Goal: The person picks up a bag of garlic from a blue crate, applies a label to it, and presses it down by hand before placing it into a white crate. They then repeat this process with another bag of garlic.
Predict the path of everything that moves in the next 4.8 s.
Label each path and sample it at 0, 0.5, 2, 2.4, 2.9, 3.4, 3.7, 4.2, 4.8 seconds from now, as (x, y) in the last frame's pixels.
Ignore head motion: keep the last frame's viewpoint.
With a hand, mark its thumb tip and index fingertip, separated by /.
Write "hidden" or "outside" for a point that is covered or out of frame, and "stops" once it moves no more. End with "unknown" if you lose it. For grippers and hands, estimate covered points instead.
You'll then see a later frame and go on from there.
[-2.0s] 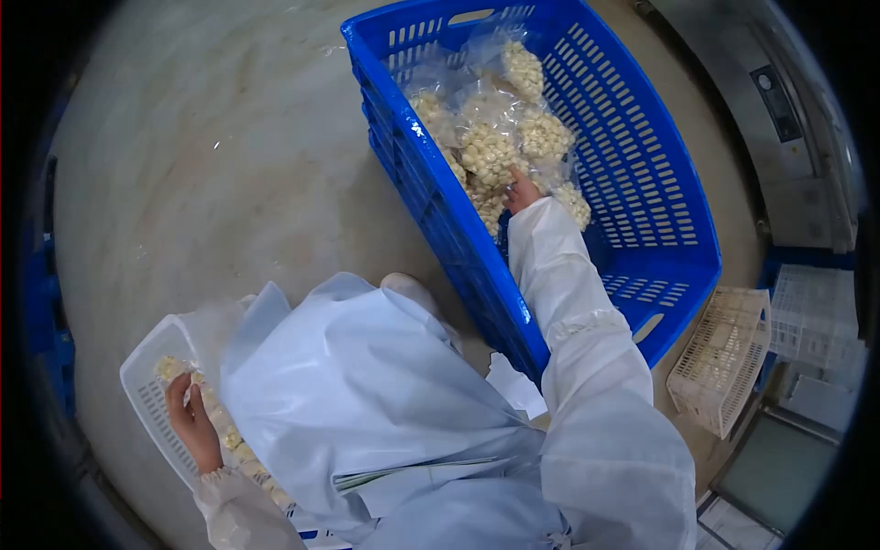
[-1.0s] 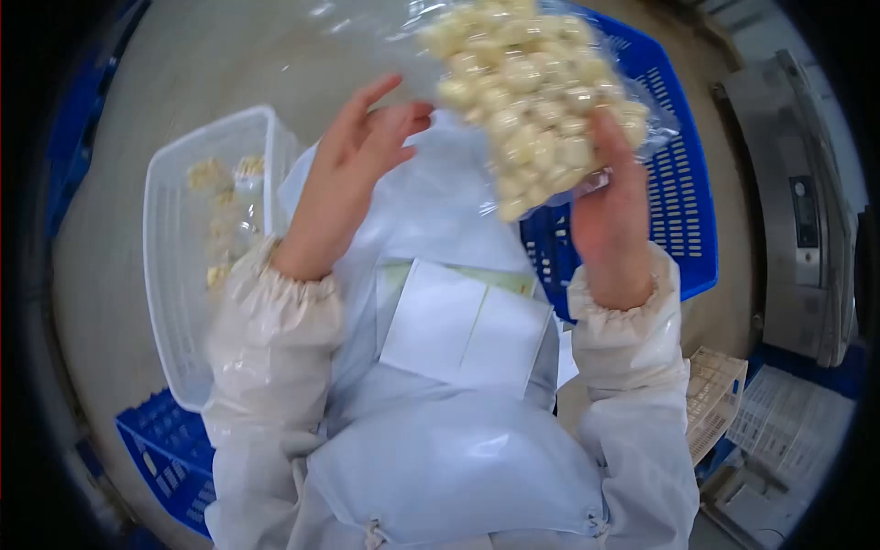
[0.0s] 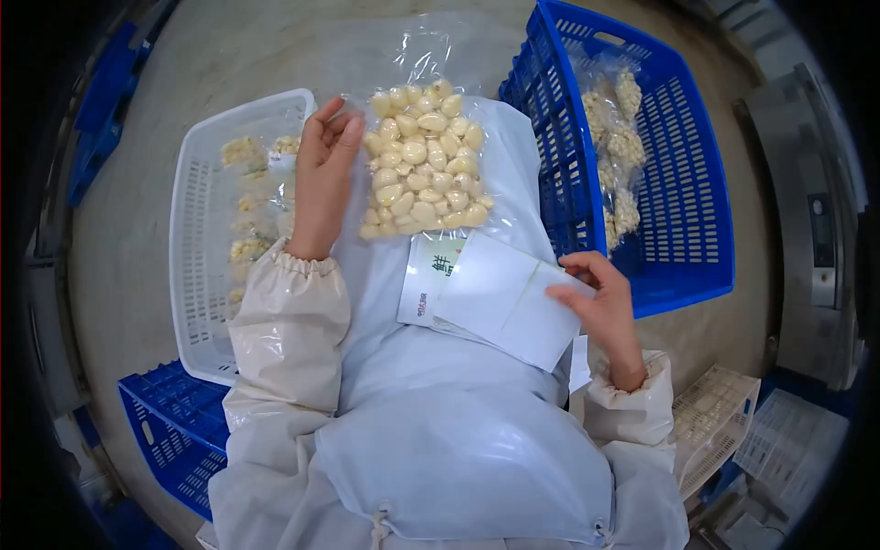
blank white backing sheet: (509, 300) (687, 342) hidden hidden hidden hidden hidden hidden hidden
label backing sheet: (429, 279) (429, 279) (471, 302) (489, 229) (435, 192) (433, 199) (423, 199) (445, 232) (479, 299)
green and white label: hidden (445, 286) (437, 295) (466, 191) (425, 139) (426, 151) (414, 150) (387, 151) (271, 192)
green and white label: hidden (517, 305) (512, 320) (516, 283) (461, 252) (459, 253) (459, 255) (460, 259) (515, 311)
left hand: (358, 122)/(345, 102) (322, 146)/(305, 121) (395, 95)/(385, 94) (296, 159)/(281, 127) (462, 207)/(479, 151) (450, 213)/(458, 185) (442, 225)/(444, 209) (355, 179)/(362, 174) (212, 184)/(236, 165)
right hand: (560, 281)/(563, 263) (671, 359)/(667, 362) (503, 278)/(509, 272) (556, 218)/(550, 214) (496, 198)/(488, 188) (471, 217)/(469, 198) (464, 225)/(461, 205) (485, 221)/(481, 204) (533, 235)/(543, 212)

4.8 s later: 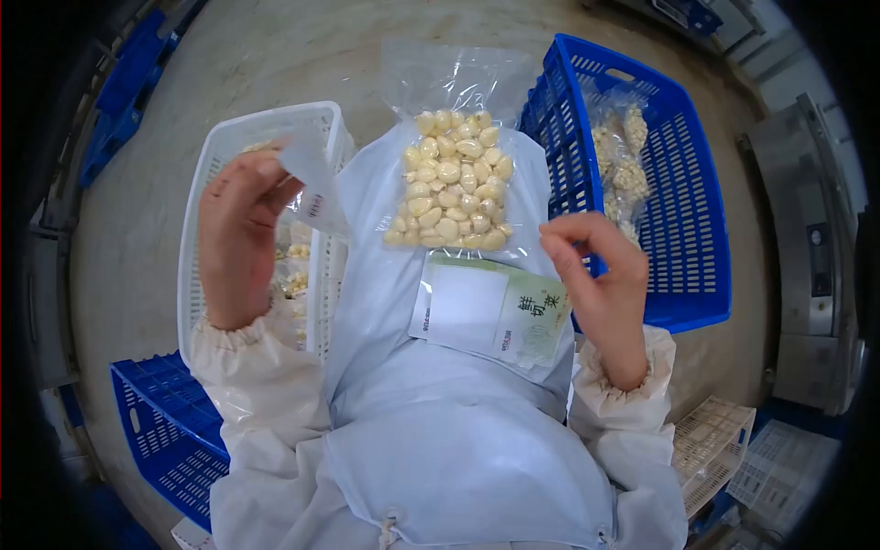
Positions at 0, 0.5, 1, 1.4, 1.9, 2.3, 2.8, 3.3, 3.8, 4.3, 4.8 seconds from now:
clear bag of peeled garlic: (454, 181) (454, 181) (454, 181) (454, 181) (454, 181) (454, 181) (454, 181) (454, 181) (454, 181) (454, 181) (470, 202)
green and white label: (314, 186) (510, 196) (475, 183) (458, 183) (456, 188) (451, 189) (452, 187) (453, 186) (453, 186) (453, 186) (486, 186)
left hand: (261, 167)/(287, 154) (461, 223)/(466, 195) (416, 185)/(422, 150) (406, 195)/(408, 152) (409, 200)/(412, 160) (400, 204)/(402, 162) (488, 207)/(490, 145) (434, 208)/(429, 154) (394, 203)/(397, 159) (445, 125)/(454, 70) (448, 59)/(451, 55)
right hand: (547, 247)/(556, 228) (554, 195)/(544, 180) (516, 190)/(511, 181) (505, 187)/(527, 166) (497, 193)/(521, 177) (516, 205)/(539, 168) (445, 217)/(429, 164) (473, 222)/(478, 162) (498, 218)/(497, 163) (444, 230)/(433, 170) (487, 217)/(515, 154)

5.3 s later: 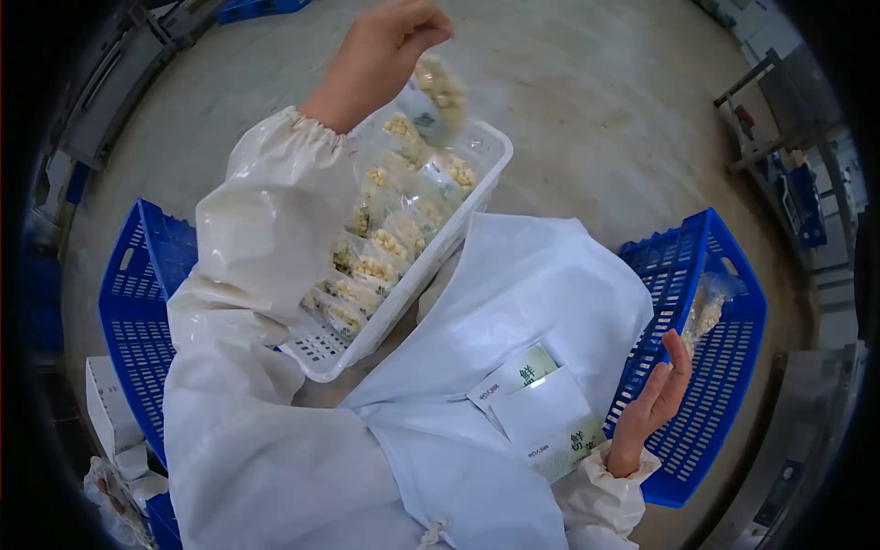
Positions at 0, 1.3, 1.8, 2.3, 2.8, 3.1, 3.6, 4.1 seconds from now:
clear bag of peeled garlic: (433, 99) (388, 152) stops
clear bag of peeled garlic: (645, 402) (645, 402) (645, 402) (647, 399) (647, 401) (695, 384) (648, 288) (602, 283)
green and white label: (424, 113) hidden (378, 157) stops
left hand: (444, 34)/(444, 34) (367, 91)/(363, 91) (373, 90)/(369, 76) (334, 148)/(329, 134) (399, 139)/(391, 126) (524, 152)/(521, 130) (653, 312)/(647, 273) (610, 255)/(601, 240)
right hand: (666, 364)/(675, 338) (678, 331)/(684, 317) (666, 401)/(664, 409) (626, 397)/(645, 403) (627, 419)/(631, 415) (694, 388)/(691, 391) (601, 342)/(671, 304) (573, 415)/(595, 407)

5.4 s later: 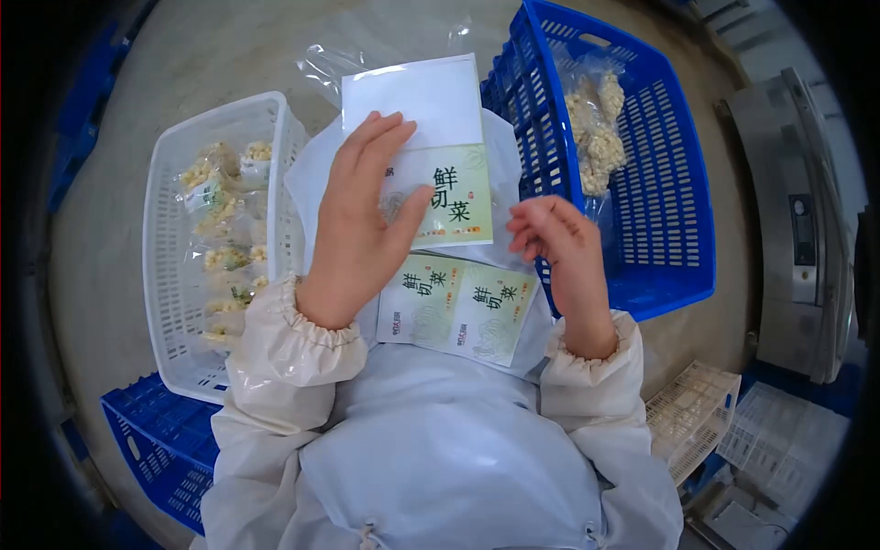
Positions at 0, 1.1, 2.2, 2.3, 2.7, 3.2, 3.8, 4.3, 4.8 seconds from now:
label backing sheet: (417, 151) (402, 138) (698, 252) (692, 308) hidden hidden hidden hidden hidden
green and white label: (433, 195) (408, 180) (321, 117) (298, 106) (290, 124) (423, 197) (413, 143) (412, 156) (408, 157)
left hand: (419, 190)/(413, 127) (453, 242)/(461, 225) (244, 150)/(279, 140) (241, 147)/(277, 131) (242, 152)/(271, 138) (455, 280)/(462, 256) (349, 163)/(348, 117) (357, 180)/(350, 135) (358, 182)/(348, 136)
right hand: (532, 208)/(518, 212) (477, 231)/(474, 225) (685, 293)/(684, 292) (665, 340)/(661, 339) (602, 371)/(603, 373) (488, 186)/(488, 182) (483, 138)/(480, 138) (471, 146)/(476, 147) (486, 155)/(520, 109)

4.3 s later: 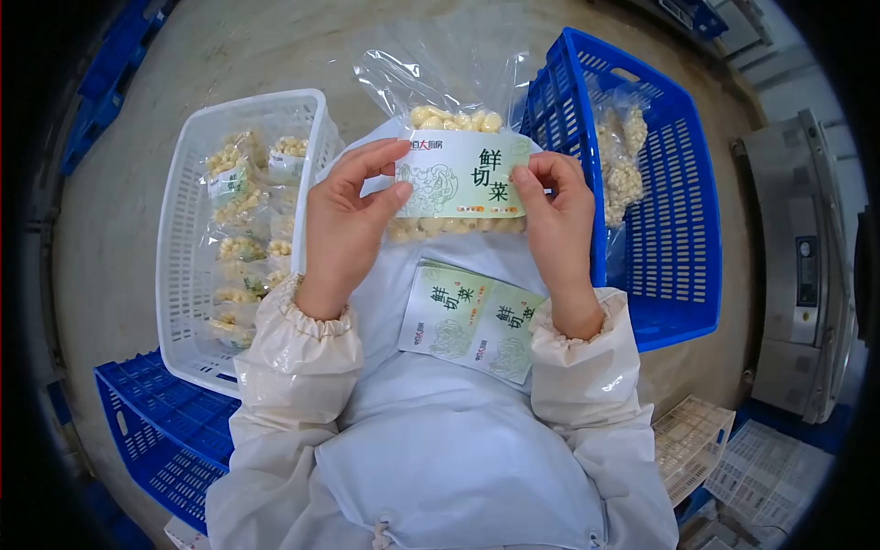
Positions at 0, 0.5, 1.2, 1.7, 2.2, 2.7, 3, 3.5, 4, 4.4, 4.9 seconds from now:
clear bag of peeled garlic: (457, 173) (457, 173) (457, 173) (457, 173) (457, 173) (457, 173) (457, 173) (386, 131) (258, 159) hidden hidden
green and white label: (462, 175) (458, 176) (456, 174) (455, 172) (455, 172) (455, 172) (455, 172) (404, 147) hidden hidden hidden
left hand: (408, 191)/(407, 146) (408, 193)/(404, 147) (481, 181)/(472, 118) (443, 189)/(432, 130) unknown
right hand: (517, 173)/(521, 174) (533, 183)/(569, 145) (443, 204)/(438, 141) (479, 200)/(483, 140) (499, 202)/(503, 141) (532, 190)/(530, 130) (476, 217)/(483, 144) (657, 217)/(663, 192) (662, 220)/(662, 217) (613, 220)/(614, 228) (613, 101)/(623, 106)

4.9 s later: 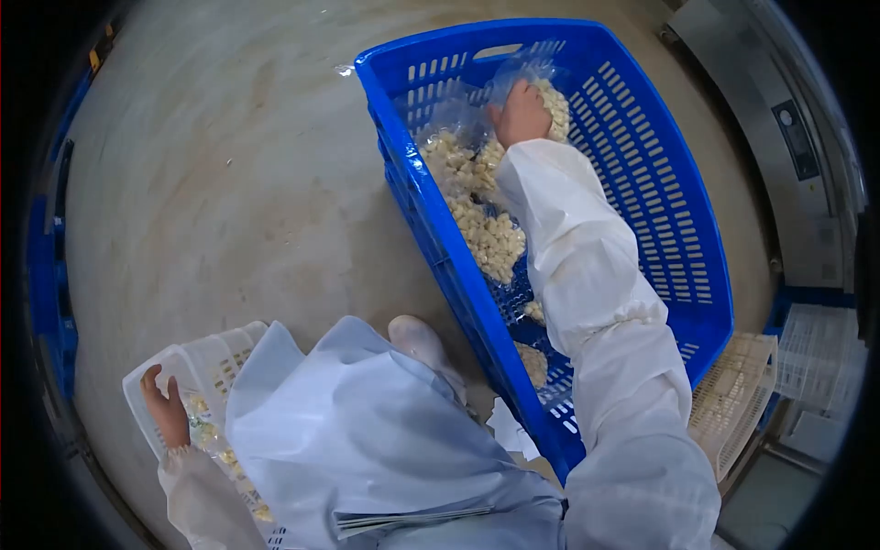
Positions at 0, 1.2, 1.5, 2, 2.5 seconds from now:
clear bag of peeled garlic: (545, 110) (285, 506) (311, 464) (315, 476) hidden
sheet of two green labels: (413, 521) (413, 521) (421, 524) (433, 529) (326, 508)
left hand: (167, 380)/(157, 369) (255, 543)/(247, 499) (246, 482)/(238, 451) (234, 489)/(212, 455) outside
right hand: (498, 101)/(515, 99) outside (434, 541)/(441, 538) (443, 540)/(441, 540) outside/(362, 536)

